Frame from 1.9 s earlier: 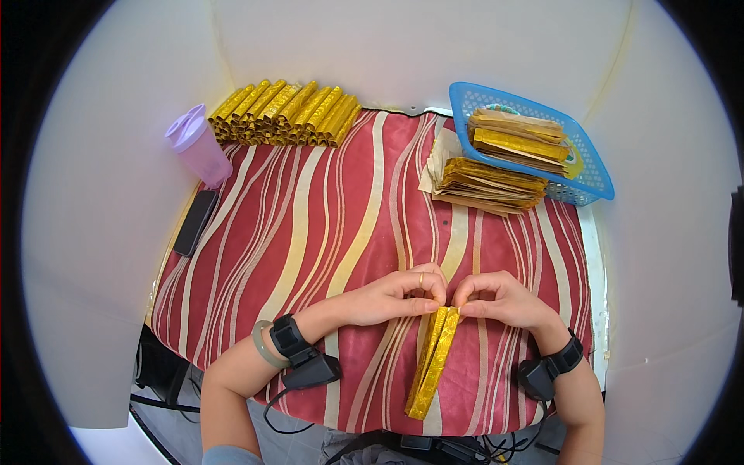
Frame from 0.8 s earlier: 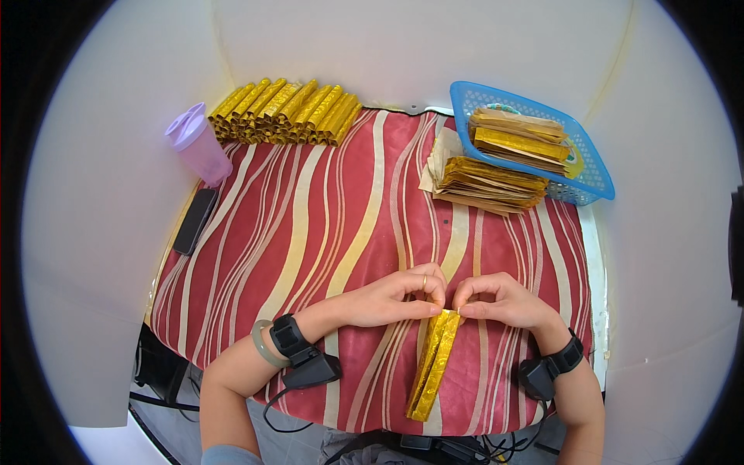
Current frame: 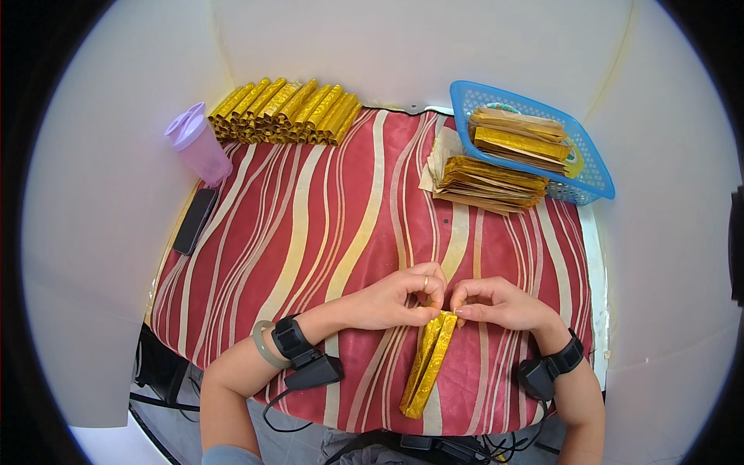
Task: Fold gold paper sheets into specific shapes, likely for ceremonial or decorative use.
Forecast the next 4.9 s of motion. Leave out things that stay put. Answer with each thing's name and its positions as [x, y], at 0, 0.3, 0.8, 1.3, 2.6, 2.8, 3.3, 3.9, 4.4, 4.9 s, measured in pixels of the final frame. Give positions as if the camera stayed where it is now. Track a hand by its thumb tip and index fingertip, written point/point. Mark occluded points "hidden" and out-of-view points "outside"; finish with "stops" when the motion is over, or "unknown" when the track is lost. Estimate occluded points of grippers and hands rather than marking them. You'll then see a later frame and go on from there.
gold paper sheet: [429, 364] [431, 361] [432, 359] [434, 357] [423, 362] [418, 362] [435, 256] [445, 227] [437, 229] [441, 343]
left hand: [435, 320]/[430, 316] [436, 318]/[432, 314] [441, 312]/[439, 311] [440, 311]/[439, 310] [445, 309]/[437, 308] [446, 309]/[439, 308] [386, 226]/[386, 231] [391, 229]/[390, 222] [383, 223]/[382, 214] [433, 293]/[435, 289]
right hand: [457, 313]/[450, 316] [456, 311]/[449, 313] [457, 306]/[449, 308] [457, 304]/[449, 307] [455, 308]/[449, 312] [453, 310]/[448, 313] [488, 253]/[483, 252] [497, 240]/[491, 239] [488, 246]/[482, 252] [469, 269]/[462, 266]

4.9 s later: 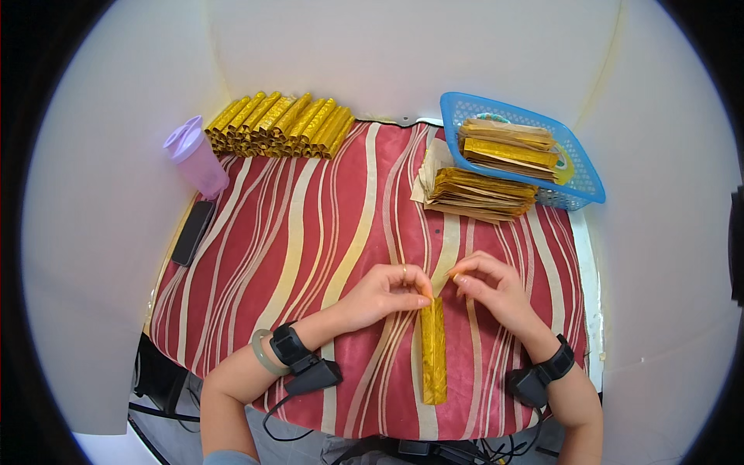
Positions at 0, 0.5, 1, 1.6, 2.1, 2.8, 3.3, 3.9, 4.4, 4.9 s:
gold paper sheet: [434, 350] [427, 360] [416, 363] [410, 361] stops
left hand: [424, 302]/[427, 297] [429, 307]/[430, 298] [428, 301]/[430, 294] [428, 305]/[427, 296] [429, 309]/[423, 301] [432, 310]/[418, 304] [433, 309]/[416, 305] [434, 310]/[418, 306] [429, 303]/[410, 299] [431, 307]/[409, 301]
right hand: [460, 277]/[452, 275] [445, 307]/[442, 308] [448, 311]/[443, 313] [444, 321]/[441, 322] stops

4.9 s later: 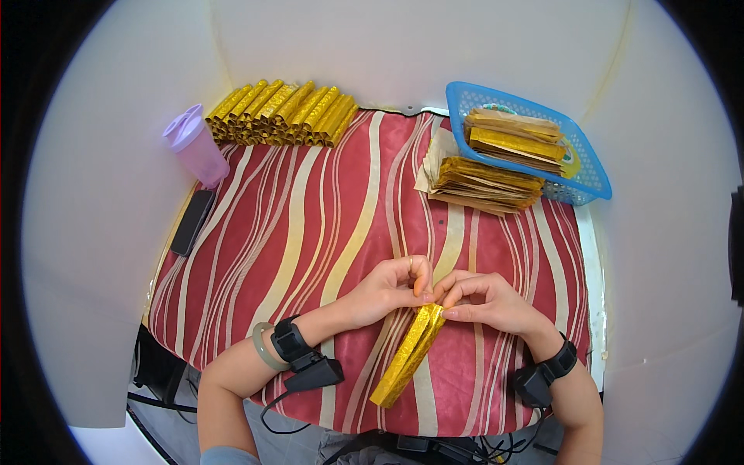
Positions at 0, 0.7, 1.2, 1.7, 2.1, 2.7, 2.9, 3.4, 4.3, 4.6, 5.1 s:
gold paper sheet: [409, 355] [404, 319] [427, 285] [428, 291] [431, 294] [435, 292] [430, 293] [430, 259] [241, 102] [249, 99] [249, 99]
left hand: [434, 299]/[412, 292] [430, 273]/[437, 257] [438, 297]/[451, 248] [443, 302]/[454, 247] [446, 308]/[454, 249] [447, 308]/[452, 258] [441, 309]/[449, 257] [411, 276]/[421, 232] [255, 105]/[242, 107] [255, 128]/[237, 136] [296, 131]/[288, 119]
right hand: [445, 316]/[441, 315] [449, 298]/[447, 296] [453, 287]/[456, 282] [452, 291]/[456, 285] [452, 290]/[456, 285] [452, 290]/[454, 274] [454, 284]/[457, 272] [482, 247]/[483, 244] [465, 256]/[457, 260] [464, 259]/[456, 262] [450, 266]/[444, 266]

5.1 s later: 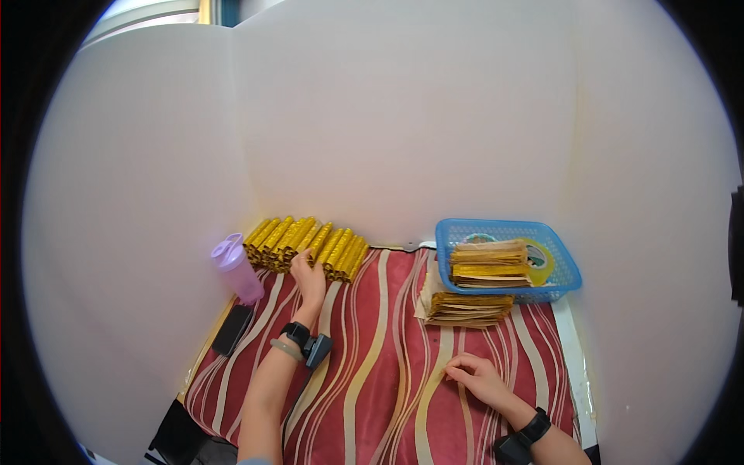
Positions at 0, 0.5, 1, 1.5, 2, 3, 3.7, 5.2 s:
gold paper sheet: hidden hidden hidden [458, 316] [457, 324] [460, 385] [447, 364] [451, 367]
left hand: [317, 263]/[310, 252] [433, 321]/[431, 317] [435, 332]/[435, 324] [435, 346]/[447, 336] [429, 342]/[436, 296] [424, 371]/[426, 368] [434, 406]/[438, 382] [422, 377]/[425, 366]
right hand: [445, 371]/[441, 371] [451, 361]/[446, 361] [489, 335]/[496, 320] [495, 341]/[492, 328] [490, 338]/[492, 337] [485, 394]/[482, 387] [474, 400]/[482, 380] [478, 374]/[487, 365]

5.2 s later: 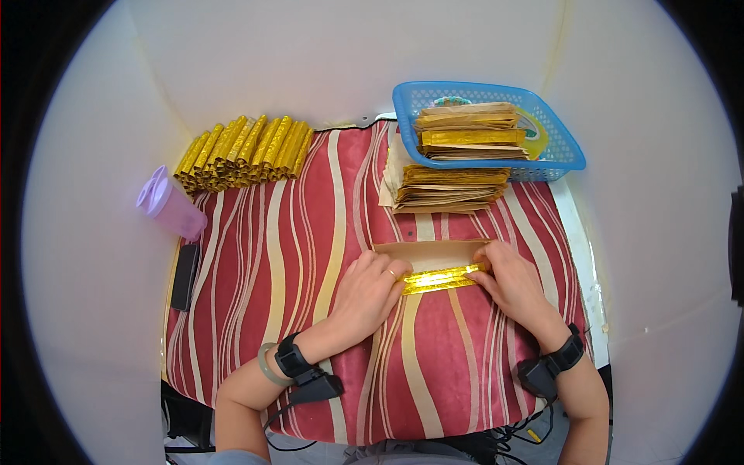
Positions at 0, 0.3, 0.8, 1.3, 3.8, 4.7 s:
gold paper sheet: [437, 267] [438, 268] [456, 291] [455, 304] [439, 283] [429, 289]
left hand: [402, 283]/[404, 269] [395, 289]/[406, 285] [427, 315]/[426, 276] [421, 323]/[434, 299] [419, 320]/[442, 284] [407, 318]/[409, 287]
right hand: [471, 274]/[480, 261] [480, 294]/[470, 286] [458, 335]/[440, 330] [454, 300]/[454, 258] [456, 299]/[458, 252] [453, 324]/[450, 276]

